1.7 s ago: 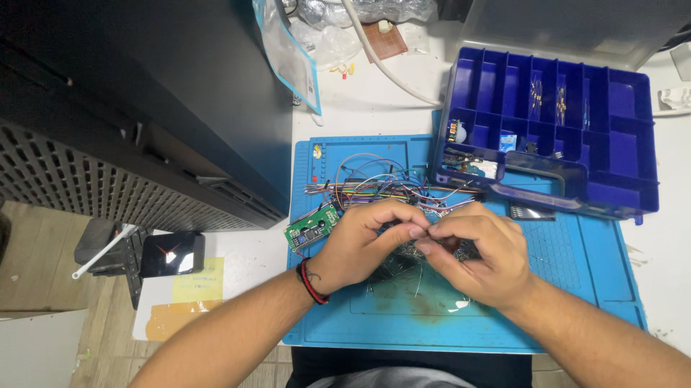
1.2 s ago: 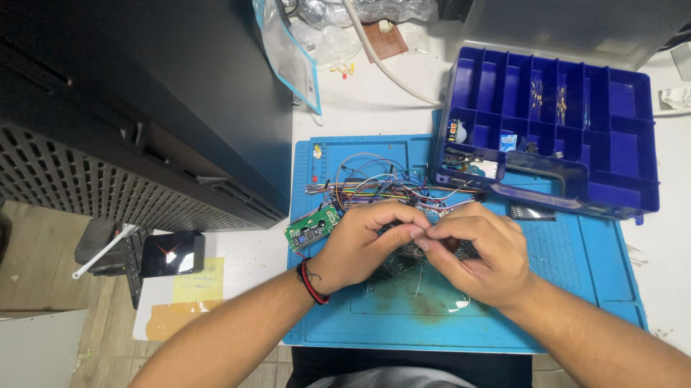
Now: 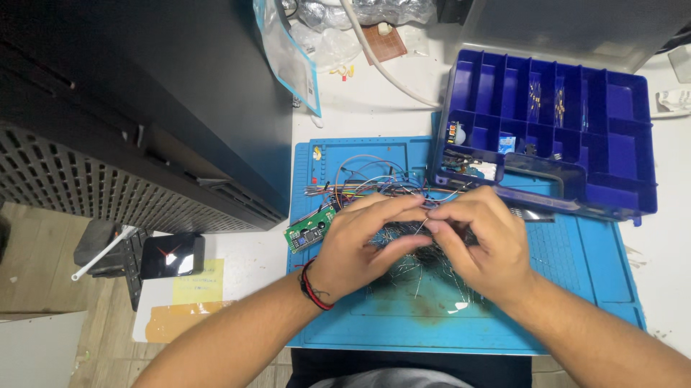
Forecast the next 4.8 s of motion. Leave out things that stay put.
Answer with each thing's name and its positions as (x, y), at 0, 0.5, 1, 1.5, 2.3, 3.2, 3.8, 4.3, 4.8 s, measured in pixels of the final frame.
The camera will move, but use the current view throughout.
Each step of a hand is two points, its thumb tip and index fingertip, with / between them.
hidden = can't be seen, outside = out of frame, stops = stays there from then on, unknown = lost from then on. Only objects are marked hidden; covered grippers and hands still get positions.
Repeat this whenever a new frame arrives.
small wire-lead diode: (425, 219) (424, 222) (426, 229) (429, 225) (428, 230) (428, 215) (580, 96) hidden hidden
left hand: (426, 237)/(424, 195) (412, 223)/(424, 220) (419, 229)/(427, 228) (419, 229)/(427, 226) (421, 234)/(426, 231) (414, 219)/(419, 216) (406, 214)/(413, 211) (298, 198)/(312, 185) (329, 237)/(345, 225)
right hand: (432, 218)/(431, 214) (433, 220)/(431, 220) (427, 233)/(428, 232) (430, 225)/(435, 223) (431, 228)/(431, 228) (442, 207)/(436, 210) (579, 105)/(598, 88) (508, 152)/(509, 144) (401, 261)/(405, 239)

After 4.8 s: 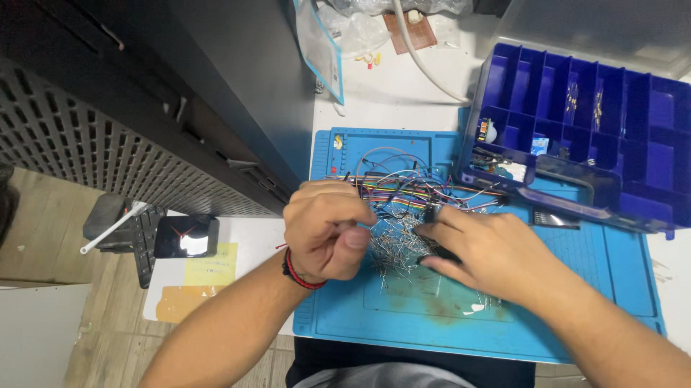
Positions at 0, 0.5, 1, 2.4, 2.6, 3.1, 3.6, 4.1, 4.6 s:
small wire-lead resistor: hidden (432, 229) (457, 211) (451, 222) (454, 219) (448, 220) (451, 214) (454, 218) (459, 220)
left hand: (365, 229)/(378, 218) (401, 215)/(408, 215) (446, 224)/(449, 208) (443, 221)/(452, 219) (440, 217)/(448, 217) (442, 222)/(449, 214) (444, 220)/(449, 210) (446, 222)/(448, 211) (450, 227)/(454, 212)
right hand: (423, 258)/(428, 236) (437, 225)/(435, 225) (467, 205)/(473, 196) (458, 216)/(451, 220) (464, 214)/(458, 219) (456, 215)/(451, 215) (460, 213)/(459, 212) (457, 216)/(461, 215) (459, 221)/(461, 218)

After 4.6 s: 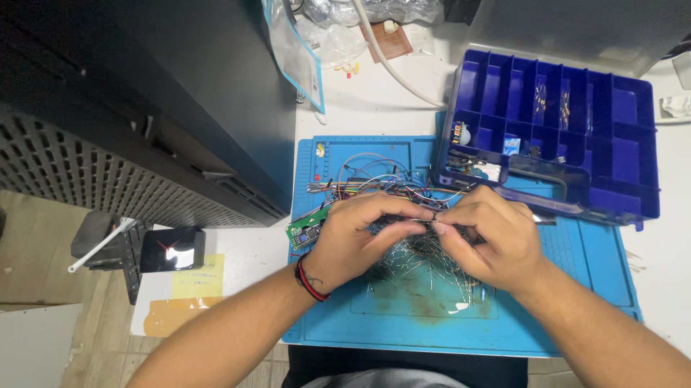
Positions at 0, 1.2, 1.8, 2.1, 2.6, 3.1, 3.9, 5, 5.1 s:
small wire-lead resistor: (434, 221) (429, 224) (429, 225) (427, 223) (570, 110) hidden hidden hidden hidden
small wire-lead resistor: hidden hidden hidden hidden hidden hidden (405, 241) (427, 215) (425, 216)
left hand: (425, 228)/(427, 213) (418, 226)/(431, 226) (418, 228)/(430, 227) (415, 225)/(429, 223) (399, 204)/(402, 195) (391, 198)/(391, 176) (391, 196)/(396, 183) (414, 221)/(422, 212) (416, 221)/(421, 214)
right hand: (435, 222)/(437, 219) (434, 228)/(432, 227) (434, 227)/(434, 227) (435, 223)/(435, 223) (580, 116)/(585, 104) (462, 210)/(462, 203) (411, 248)/(422, 243) (435, 217)/(435, 213) (435, 219)/(437, 208)

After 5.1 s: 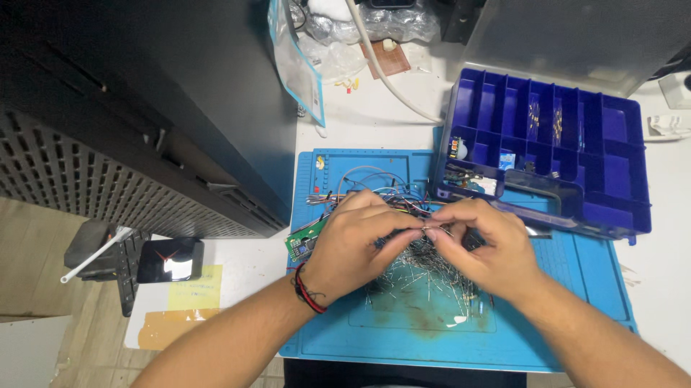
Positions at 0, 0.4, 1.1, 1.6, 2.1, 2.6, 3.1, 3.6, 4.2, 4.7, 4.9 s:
small wire-lead resistor: (424, 227) (431, 216) (425, 229) (421, 233) (425, 240) (424, 243) (427, 244) (428, 246) (423, 237) stops
left hand: (415, 232)/(420, 225) (410, 231)/(418, 219) (415, 230)/(421, 226) (415, 232)/(414, 235) (418, 240)/(415, 242) (421, 244)/(415, 245) (422, 242)/(418, 244) (422, 248)/(420, 246) (418, 236)/(415, 236) stops
right hand: (433, 231)/(436, 220) (442, 219)/(444, 208) (433, 227)/(438, 219) (427, 231)/(425, 231) (427, 242)/(430, 245) (423, 242)/(429, 245) (425, 241)/(429, 243) (425, 245)/(432, 246) (430, 236)/(431, 234) (440, 233)/(440, 240) (438, 232)/(439, 242)

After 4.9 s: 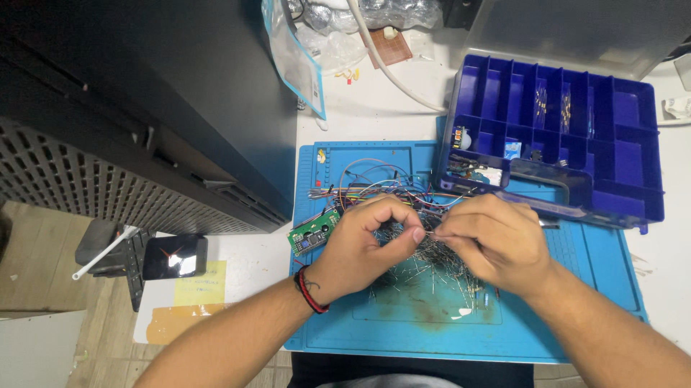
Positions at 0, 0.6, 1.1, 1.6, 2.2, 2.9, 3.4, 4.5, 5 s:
small wire-lead resistor: (430, 232) (429, 234) (429, 231) (432, 230) (429, 224) (431, 229) (443, 217) hidden hidden
left hand: (422, 231)/(420, 230) (418, 225)/(414, 220) (423, 228)/(425, 223) (422, 227)/(427, 225) (420, 225)/(423, 221) (425, 231)/(429, 227) (423, 229)/(429, 225) (419, 221)/(424, 206) (401, 209)/(408, 204)
right hand: (440, 226)/(442, 235) (432, 235)/(437, 228) (434, 224)/(434, 226) (438, 223)/(434, 229) (434, 223)/(434, 217) (439, 224)/(434, 227) (458, 215)/(449, 218) (513, 160)/(548, 104) (564, 112)/(663, 34)

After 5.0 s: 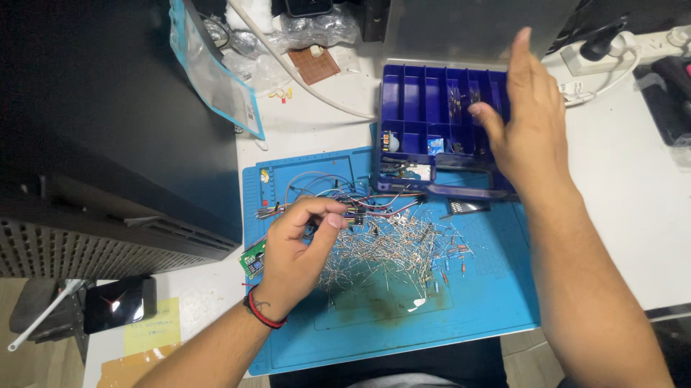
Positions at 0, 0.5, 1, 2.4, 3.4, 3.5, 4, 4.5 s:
left hand: (337, 216)/(343, 211) (318, 217)/(335, 205) (305, 222)/(329, 213) (362, 239)/(366, 235) stops
right hand: (471, 108)/(525, 35) (407, 205)/(419, 197) (382, 247)/(385, 250) (371, 240)/(376, 232) (381, 236)/(382, 235) (381, 237)/(383, 232) (377, 237)/(374, 235) (378, 236)/(375, 233)

